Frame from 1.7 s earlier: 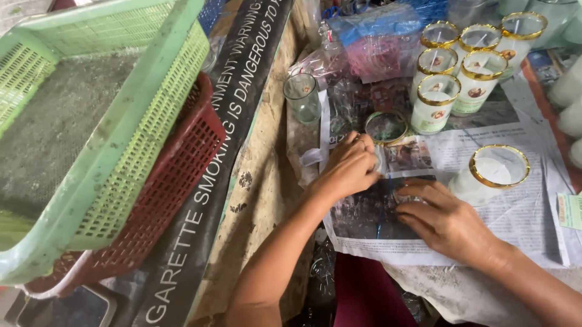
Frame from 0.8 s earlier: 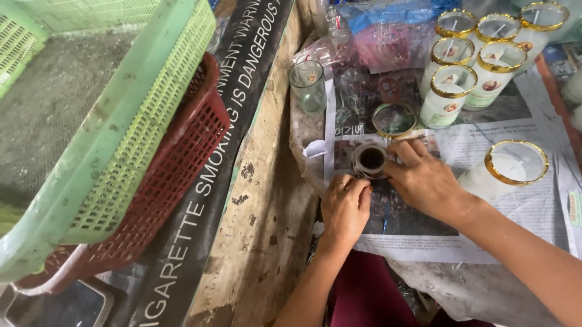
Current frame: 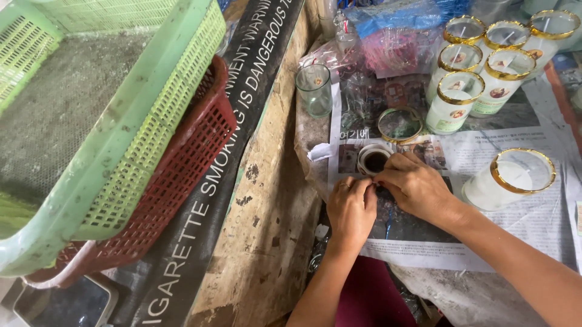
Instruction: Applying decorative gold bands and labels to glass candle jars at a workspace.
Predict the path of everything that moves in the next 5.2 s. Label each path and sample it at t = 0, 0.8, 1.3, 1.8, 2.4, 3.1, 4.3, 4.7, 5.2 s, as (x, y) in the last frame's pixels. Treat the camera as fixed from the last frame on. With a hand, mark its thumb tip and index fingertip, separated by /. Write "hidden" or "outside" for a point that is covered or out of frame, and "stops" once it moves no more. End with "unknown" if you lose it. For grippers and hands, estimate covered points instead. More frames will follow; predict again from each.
gold-rimmed glass candle jar: (509, 180) (509, 180) (502, 178) (501, 184) (495, 186) (510, 180) (513, 156) (524, 149) (524, 152)
small oval portrait sticker: hidden (420, 210) (567, 214) (515, 183) (503, 182) (517, 195) (518, 144) (536, 137) (538, 140)
green paper label: hidden hidden hidden hidden hidden hidden outside (529, 162) (529, 161)
left hand: (371, 187)/(371, 182) (414, 217)/(422, 224) (515, 176)/(511, 154) (489, 150)/(506, 159) (486, 152)/(491, 168) (510, 171)/(525, 153) (521, 155)/(525, 134) (526, 152)/(523, 132) (527, 168)/(525, 130)
right hand: (383, 178)/(380, 180) (417, 210)/(415, 214) outside/(573, 215) (530, 178)/(511, 189) (508, 184)/(514, 188) (555, 192)/(556, 163) outside (546, 160)/(562, 145) (542, 169)/(557, 164)

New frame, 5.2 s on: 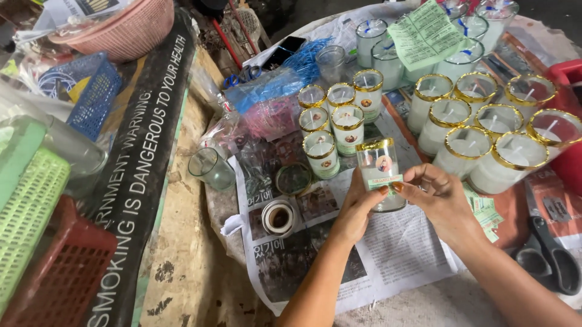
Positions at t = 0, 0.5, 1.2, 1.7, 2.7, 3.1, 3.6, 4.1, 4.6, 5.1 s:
gold-rimmed glass candle jar: (381, 175) (379, 176) (359, 174) (362, 173) (376, 173) (380, 174) (381, 183) (386, 187) (381, 184) (403, 186)
small oval portrait sticker: (384, 164) (381, 165) (359, 163) (363, 162) (378, 162) (372, 162) (386, 169) (394, 174) (388, 172) (414, 179)
green paper label: (385, 183) (385, 185) (365, 184) (368, 182) (380, 184) (377, 184) (382, 190) (389, 196) (386, 194) (401, 201)
left hand: (385, 189)/(374, 158) (394, 191)/(381, 159) (369, 189)/(340, 164) (370, 188)/(342, 160) (381, 188)/(370, 151) (379, 188)/(382, 162) (383, 196)/(378, 163) (390, 201)/(389, 169) (385, 198)/(383, 166) (392, 193)/(399, 162)
right hand: (394, 187)/(403, 180) (405, 190)/(411, 176) outside outside (396, 180)/(411, 190) (392, 185)/(405, 171) (573, 136)/(575, 127) outside outside (517, 209)/(502, 196)

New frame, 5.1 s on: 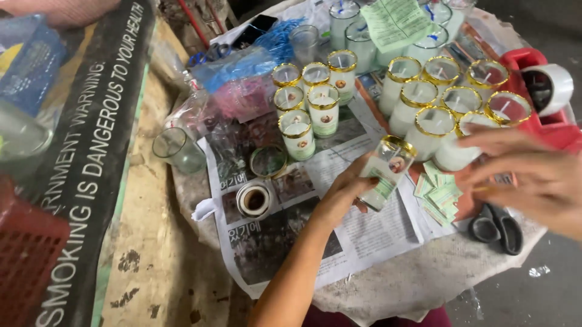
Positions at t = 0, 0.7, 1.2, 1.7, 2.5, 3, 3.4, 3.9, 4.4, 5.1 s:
white sticker roll: (255, 199) (255, 199) (255, 199) (255, 199) (255, 199) (255, 199) (255, 199) (254, 195) (258, 189) (258, 185)
gold-rimmed glass candle jar: (385, 173) (387, 183) (385, 172) (362, 111) (358, 89) stops
gold-rimmed glass candle jar: (399, 84) (399, 84) (399, 84) (399, 84) (399, 84) (376, 143) (372, 167) stops
left hand: (377, 178)/(381, 148) (373, 179)/(389, 158) (392, 201)/(367, 140) (365, 173)/(337, 134) (366, 170)/(365, 152) (332, 156)/(326, 132) (227, 235)/(231, 221) (249, 221)/(242, 217) (253, 220)/(246, 212) (256, 211)/(252, 206)
right hand: (488, 191)/(475, 180) (391, 173)/(386, 177) (374, 168)/(367, 143) (352, 119)/(362, 84) (399, 80)/(407, 69) (383, 152)/(388, 143) (304, 223)/(300, 212) (260, 211)/(260, 205) (270, 203)/(270, 199) (263, 201)/(260, 201)

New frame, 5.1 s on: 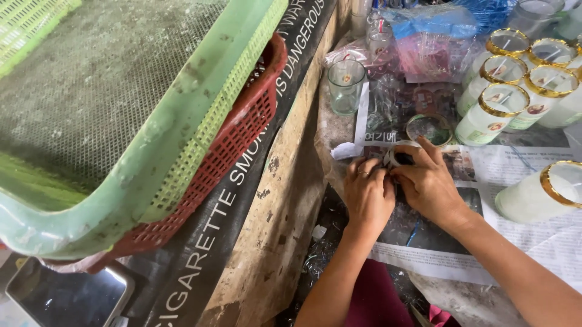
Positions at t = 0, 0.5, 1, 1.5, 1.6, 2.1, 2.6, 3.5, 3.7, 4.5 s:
right hand: (397, 173)/(394, 172) (398, 174)/(394, 171) (397, 174)/(392, 171) (396, 172)/(393, 172) (395, 171)/(394, 171) (396, 171)/(392, 171) (398, 170)/(399, 172) (397, 172)/(391, 171) (397, 173)/(392, 171) (412, 170)/(411, 168)

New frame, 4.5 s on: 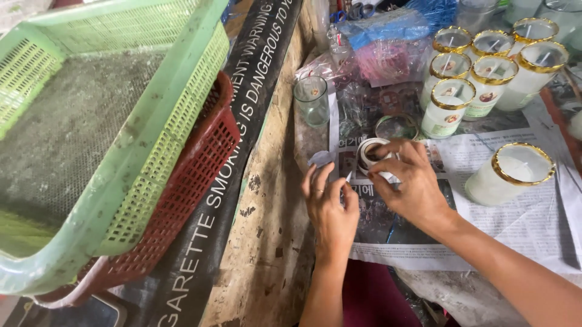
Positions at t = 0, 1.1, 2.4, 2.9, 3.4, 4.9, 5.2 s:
gold-rimmed glass candle jar: (509, 174) (509, 174) (519, 180) (519, 181) (513, 179) (525, 172) (525, 172)
small oval portrait sticker: (387, 176) (536, 214) (558, 175) (540, 176) (526, 176) (521, 191) (521, 191)
left hand: (344, 186)/(345, 182) (497, 221)/(496, 219) (493, 160)/(510, 158) (496, 164)/(510, 166) (494, 165)/(493, 155) (496, 173)/(477, 136) outside
right hand: (375, 173)/(373, 171) (523, 218)/(514, 216) (552, 175)/(537, 183) (531, 176)/(536, 186) (517, 181)/(541, 177) outside outside

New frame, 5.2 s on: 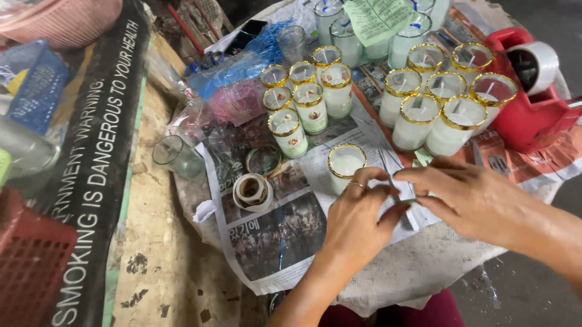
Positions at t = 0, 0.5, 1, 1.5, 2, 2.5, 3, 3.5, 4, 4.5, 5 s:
gold-rimmed glass candle jar: (347, 168) (347, 168) (358, 149) (354, 152) (354, 153) (344, 150) (338, 150) (337, 151) (352, 152) (357, 155) (359, 154)
small oval portrait sticker: (350, 184) (350, 184) (353, 143) (357, 145) (354, 146) (340, 144) (334, 143) (332, 145) (352, 145) (361, 148) (351, 145)
green paper label: (406, 198) (388, 182) (379, 172) (358, 163) (358, 162) (347, 164) (341, 163) (340, 164) (357, 165) (361, 167) (357, 166)
left hand: (404, 205)/(395, 187) (342, 196)/(329, 180) (356, 155)/(357, 139) (362, 171)/(349, 138) (361, 169)/(350, 139) (351, 169)/(331, 139) (344, 167)/(328, 138) (343, 168)/(327, 140) (358, 170)/(342, 139) (363, 173)/(348, 139) (356, 173)/(359, 149)
right hand: (424, 196)/(406, 171) (400, 185)/(394, 180) (394, 172)/(388, 172) (369, 162)/(372, 158) (370, 163)/(376, 160) outside (581, 93)/(575, 101) outside/(579, 119) (492, 169)/(475, 175) (379, 162)/(392, 166) (375, 164)/(387, 152)

